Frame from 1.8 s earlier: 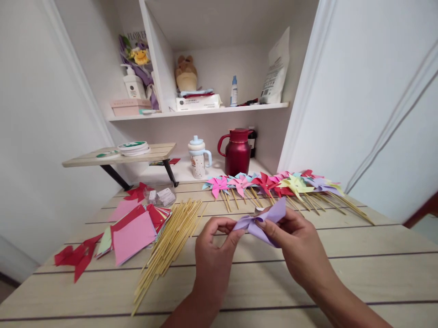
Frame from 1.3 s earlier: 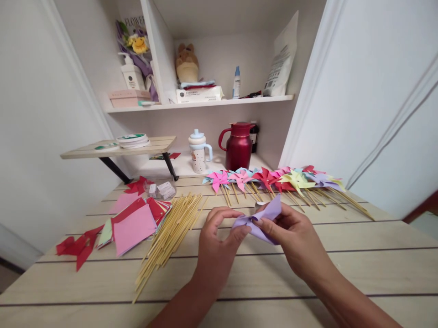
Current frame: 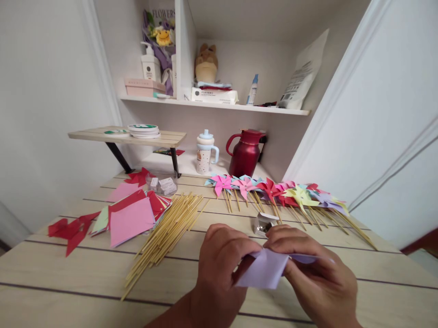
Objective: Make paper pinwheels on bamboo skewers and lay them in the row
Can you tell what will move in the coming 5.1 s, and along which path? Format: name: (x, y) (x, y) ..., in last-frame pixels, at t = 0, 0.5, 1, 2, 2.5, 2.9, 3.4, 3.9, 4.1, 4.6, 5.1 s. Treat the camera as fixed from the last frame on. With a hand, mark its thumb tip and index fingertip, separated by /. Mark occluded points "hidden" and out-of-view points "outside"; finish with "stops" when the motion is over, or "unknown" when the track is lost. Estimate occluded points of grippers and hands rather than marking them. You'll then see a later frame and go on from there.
purple paper pinwheel: (270, 266) (270, 244) (262, 236) (259, 235) (271, 257) (276, 262) (277, 239) (281, 230) (277, 229) (272, 234) (270, 231)
left hand: (251, 252)/(265, 255) (253, 240)/(258, 244) (251, 237)/(252, 241) (250, 236)/(250, 230) (248, 245)/(259, 252) (250, 248)/(262, 256) (258, 245)/(241, 211) (166, 206)/(170, 209) (153, 224)/(159, 227) (167, 220)/(167, 222) (167, 222)/(169, 223)
right hand: (272, 252)/(273, 253) (267, 247)/(262, 241) (258, 239)/(254, 234) (258, 235)/(253, 232) (266, 247)/(264, 246) (269, 247)/(267, 252) (273, 234)/(270, 234) (274, 228)/(275, 221) (271, 229)/(270, 224) (269, 233)/(267, 226) (266, 229)/(265, 227)

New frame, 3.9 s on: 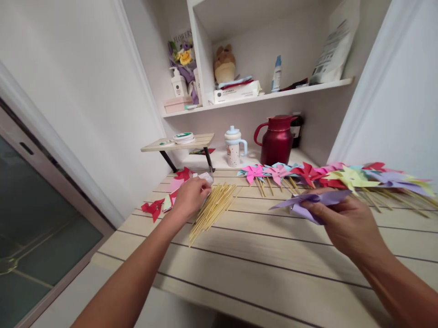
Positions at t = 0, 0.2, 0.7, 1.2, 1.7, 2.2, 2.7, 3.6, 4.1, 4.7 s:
purple paper pinwheel: (309, 203) (306, 204) (300, 207) (298, 206) (298, 204) (329, 188) (329, 190) (316, 187) (321, 181) (332, 184)
bamboo skewer: hidden hidden hidden hidden hidden hidden (222, 233) (264, 220) (281, 215) (273, 205)
left hand: (207, 190)/(211, 192) (201, 203)/(204, 206) (209, 202)/(210, 204) (210, 204)/(211, 205) (209, 199)/(209, 202) (242, 229)/(236, 239) (222, 224)/(223, 221) (260, 220)/(262, 225) (278, 215)/(279, 216) (276, 205)/(282, 211)
right hand: (301, 202)/(303, 197) (299, 203)/(299, 200) (296, 205)/(296, 202) (293, 203)/(294, 203) (295, 203)/(296, 202) (320, 189)/(328, 186) (322, 191)/(329, 190) (316, 188)/(320, 184) (323, 183)/(321, 188) (331, 181)/(332, 187)

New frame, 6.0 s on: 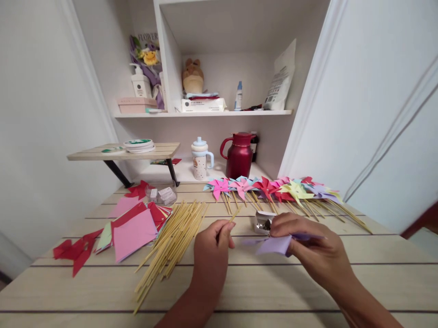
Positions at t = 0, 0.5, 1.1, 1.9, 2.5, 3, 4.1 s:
purple paper pinwheel: (278, 243) (275, 247) (275, 247) (278, 249) (279, 249) (278, 252) (280, 253)
bamboo skewer: (224, 228) (241, 229) (245, 232) (250, 237) (249, 237) (245, 238) (252, 243)
left hand: (230, 222)/(238, 234) (238, 232)/(245, 230) (240, 236)/(246, 233) (243, 238)/(253, 239) (240, 238)/(251, 238) (241, 240)/(250, 239) (238, 251)/(254, 241)
right hand: (278, 236)/(273, 238) (277, 238)/(271, 239) (277, 238)/(271, 239) (279, 240)/(274, 239) (283, 241)/(273, 238) stops

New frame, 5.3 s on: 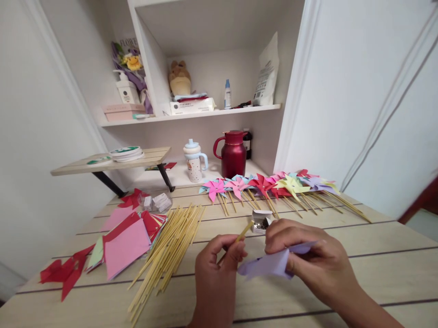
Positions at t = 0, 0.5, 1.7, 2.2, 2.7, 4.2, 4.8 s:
bamboo skewer: (235, 243) (247, 248) (251, 251) stops
left hand: (243, 241)/(244, 242) (241, 253)/(250, 249) (243, 254)/(253, 250) (239, 255)/(252, 249) (233, 255)/(252, 246) (238, 256)/(254, 250) (233, 256)/(250, 249)
right hand: (269, 249)/(269, 254) (275, 251)/(272, 253) (279, 250)/(273, 251) (277, 249)/(274, 252) (275, 248)/(274, 252) (277, 251)/(274, 253) (278, 252)/(274, 252)

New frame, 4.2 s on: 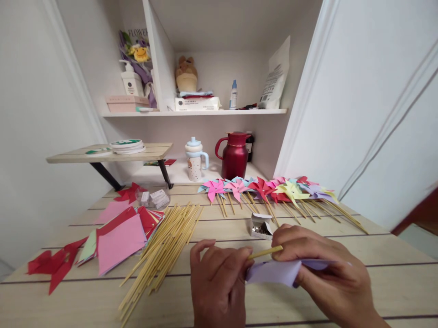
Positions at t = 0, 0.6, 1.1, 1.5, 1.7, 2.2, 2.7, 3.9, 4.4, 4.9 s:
purple paper pinwheel: (279, 271) (278, 270) (277, 269) (281, 271) (284, 275) (284, 272) (288, 277) (282, 254) (229, 219) (212, 212)
bamboo skewer: (253, 256) (253, 256) (252, 255) (254, 256) (255, 258) (256, 257) (256, 259) (255, 250) (223, 250) (220, 265)
left hand: (238, 260)/(255, 254) (232, 259)/(251, 254) (233, 260)/(252, 253) (238, 258)/(253, 249) (241, 261)/(252, 249) (235, 263)/(249, 252) (241, 264)/(248, 250) (243, 255)/(255, 249) (230, 238)/(235, 250) (223, 225)/(226, 231)
right hand: (279, 257)/(276, 260) (280, 258)/(277, 259) (281, 257)/(277, 258) (281, 257)/(278, 258) (283, 261)/(283, 264) (285, 263)/(291, 263) (292, 265)/(286, 251) (285, 249)/(283, 228) (292, 211)/(278, 206) (219, 267)/(219, 265)

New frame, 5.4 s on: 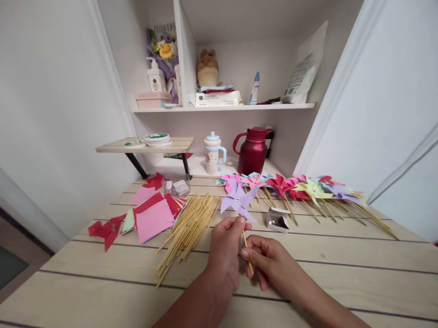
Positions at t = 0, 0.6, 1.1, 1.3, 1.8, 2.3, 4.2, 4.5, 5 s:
purple paper pinwheel: (239, 200) (238, 201) (234, 202) (235, 201) (239, 200) (242, 198) (250, 191) (251, 192) (231, 191)
bamboo skewer: (245, 241) (247, 245) (246, 247) (247, 246) (248, 241) (250, 242) (256, 229) (256, 230) (243, 225)
left hand: (246, 215)/(246, 225) (255, 219)/(250, 228) (247, 221)/(253, 234) (245, 220)/(254, 231) (238, 215)/(249, 227) (243, 214)/(241, 215) unknown
right hand: (237, 247)/(248, 262) (240, 251)/(248, 262) (244, 257)/(246, 265) (243, 257)/(248, 266) (239, 252)/(250, 266) (240, 250)/(253, 264) (248, 238)/(255, 254) (248, 241)/(257, 255) (255, 230)/(252, 248)

